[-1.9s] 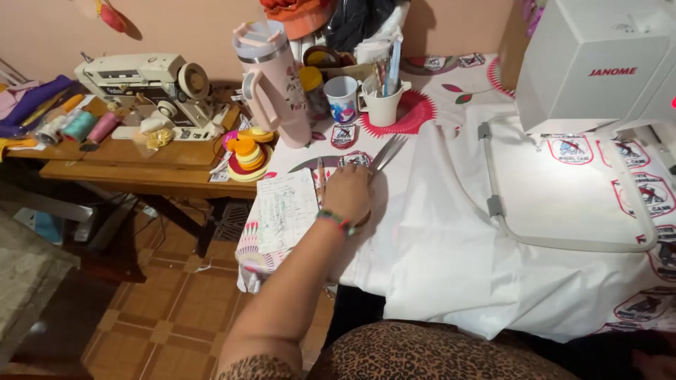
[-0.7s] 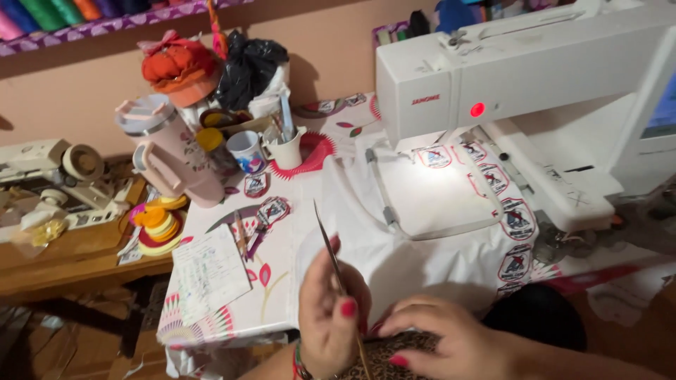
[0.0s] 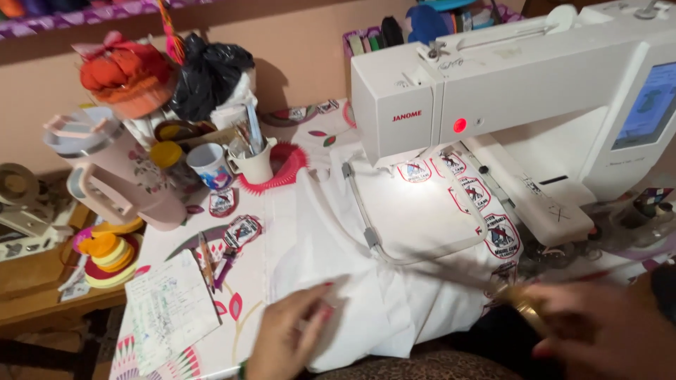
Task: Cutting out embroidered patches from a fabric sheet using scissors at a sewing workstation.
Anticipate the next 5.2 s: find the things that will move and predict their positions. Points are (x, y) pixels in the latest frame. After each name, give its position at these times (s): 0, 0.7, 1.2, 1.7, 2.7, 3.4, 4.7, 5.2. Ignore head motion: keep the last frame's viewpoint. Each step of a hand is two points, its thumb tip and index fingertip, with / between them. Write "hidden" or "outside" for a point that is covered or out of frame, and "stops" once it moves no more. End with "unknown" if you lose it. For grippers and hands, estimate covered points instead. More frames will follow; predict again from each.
gold-handled scissors: (499, 290) (495, 190) (489, 188) (488, 185) (509, 195) (491, 193) hidden hidden
left hand: (327, 314)/(332, 288) (279, 317)/(287, 306) (282, 318)/(290, 306) (283, 319)/(289, 308) (373, 204)/(384, 201) (381, 195)/(386, 194) (184, 125)/(181, 131) (195, 137)/(195, 145)
right hand: (540, 348)/(527, 291) (543, 215)/(525, 187) (536, 211)/(518, 186) (542, 201)/(514, 178) (547, 228)/(529, 206) (529, 222)/(516, 196) unknown

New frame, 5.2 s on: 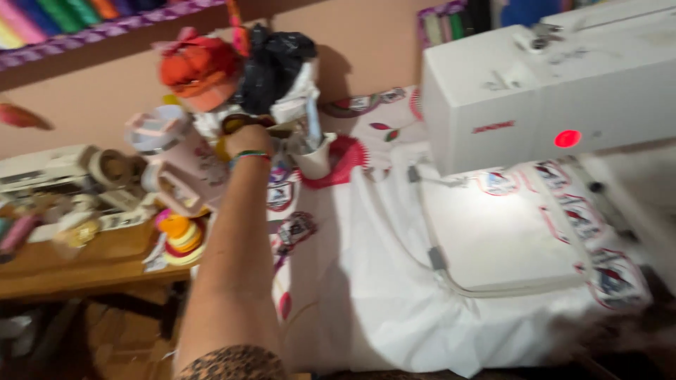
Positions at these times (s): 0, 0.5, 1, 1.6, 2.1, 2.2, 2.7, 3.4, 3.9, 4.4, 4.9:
gold-handled scissors: hidden (655, 267) (601, 222) (598, 216) (626, 228) (627, 227) (611, 214) (609, 212) (615, 208) (636, 236) (645, 303)
left hand: (258, 133)/(258, 140) (336, 195)/(324, 199) (391, 283)/(376, 294) (359, 274)/(349, 295) (358, 268)/(340, 297) (357, 267)/(338, 296) (357, 268)/(338, 296) (355, 267)/(338, 294) (355, 267)/(339, 293) (356, 268)/(342, 295) (434, 281)/(429, 253)

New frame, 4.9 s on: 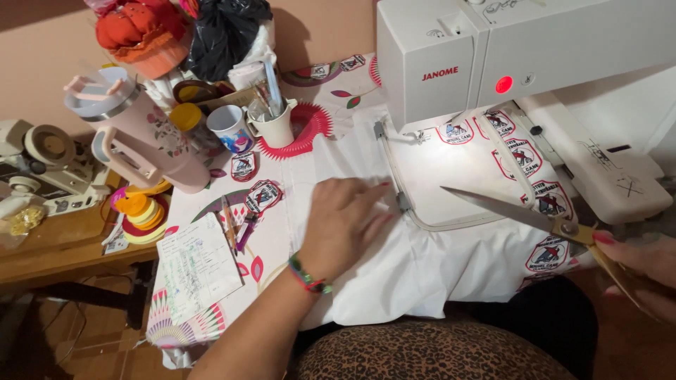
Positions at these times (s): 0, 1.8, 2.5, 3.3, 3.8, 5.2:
gold-handled scissors: (568, 229) (586, 191) (549, 168) (544, 167) (540, 173) (548, 176)
left hand: (392, 214)/(386, 189) (222, 110)/(224, 114) (336, 141)/(329, 150) (369, 164)/(351, 177) (371, 169)/(352, 180) (430, 187)/(428, 167)
right hand: (599, 255)/(596, 254) (605, 244)/(610, 197) (571, 211)/(570, 173) (562, 210)/(563, 173) (561, 219)/(560, 178) (570, 219)/(566, 186)

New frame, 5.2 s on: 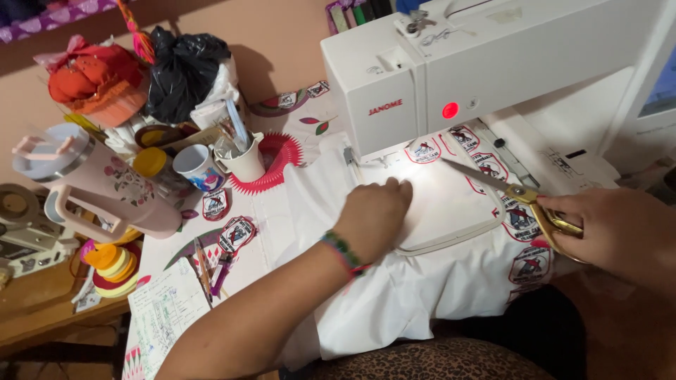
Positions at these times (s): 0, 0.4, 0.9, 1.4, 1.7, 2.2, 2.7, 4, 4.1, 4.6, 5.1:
gold-handled scissors: (521, 193) (541, 210) (545, 204) (508, 183) (512, 179) (511, 176) (530, 169) (496, 155) stops
left hand: (406, 216)/(401, 195) (429, 185)/(447, 153) (494, 337)/(468, 344) outside/(412, 373) outside/(403, 370) (409, 379)/(419, 370) outside/(413, 366) (410, 371)/(411, 356) stops
right hand: (548, 236)/(539, 201) (575, 252)/(561, 217) (577, 249)/(566, 210) (545, 221)/(528, 186) (551, 214)/(534, 179) (556, 202)/(528, 173) (565, 208)/(556, 173) (523, 189)/(515, 157) (520, 191)/(513, 160) (527, 196)/(518, 159) (526, 190)/(519, 156)

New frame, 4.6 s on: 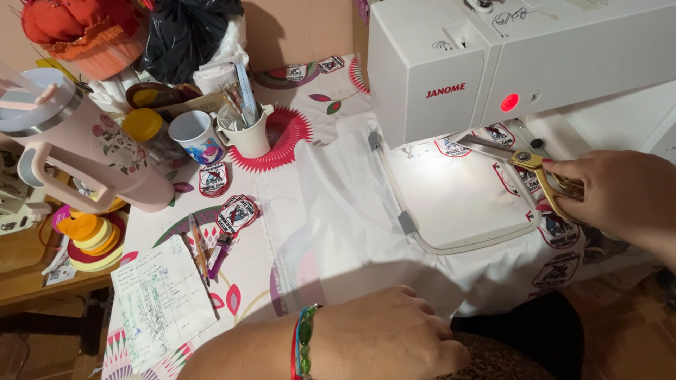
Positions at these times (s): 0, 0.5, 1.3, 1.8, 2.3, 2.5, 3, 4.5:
gold-handled scissors: (525, 158) (525, 157) (522, 148) (515, 168) stops
right hand: (549, 202)/(543, 162) (550, 195)/(545, 159) (549, 184)/(540, 152) (535, 211)/(531, 177) (541, 207)/(541, 173) (539, 208)/(536, 172) stops

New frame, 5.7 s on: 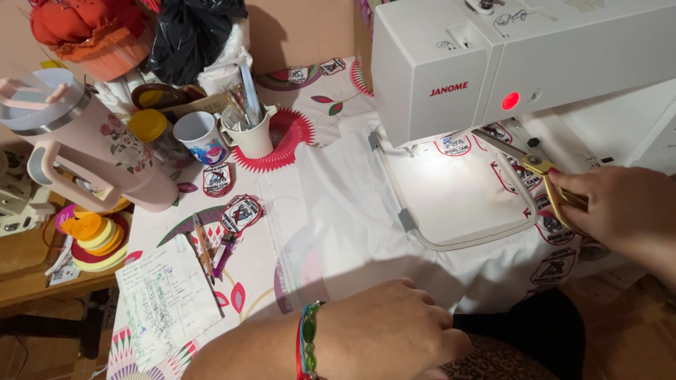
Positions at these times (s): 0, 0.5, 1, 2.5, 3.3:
gold-handled scissors: (536, 163) (519, 166) (510, 170) stops
right hand: (548, 211)/(553, 174) (533, 212)/(533, 173) (528, 214)/(525, 177) (532, 210)/(528, 174) (530, 208)/(525, 175)

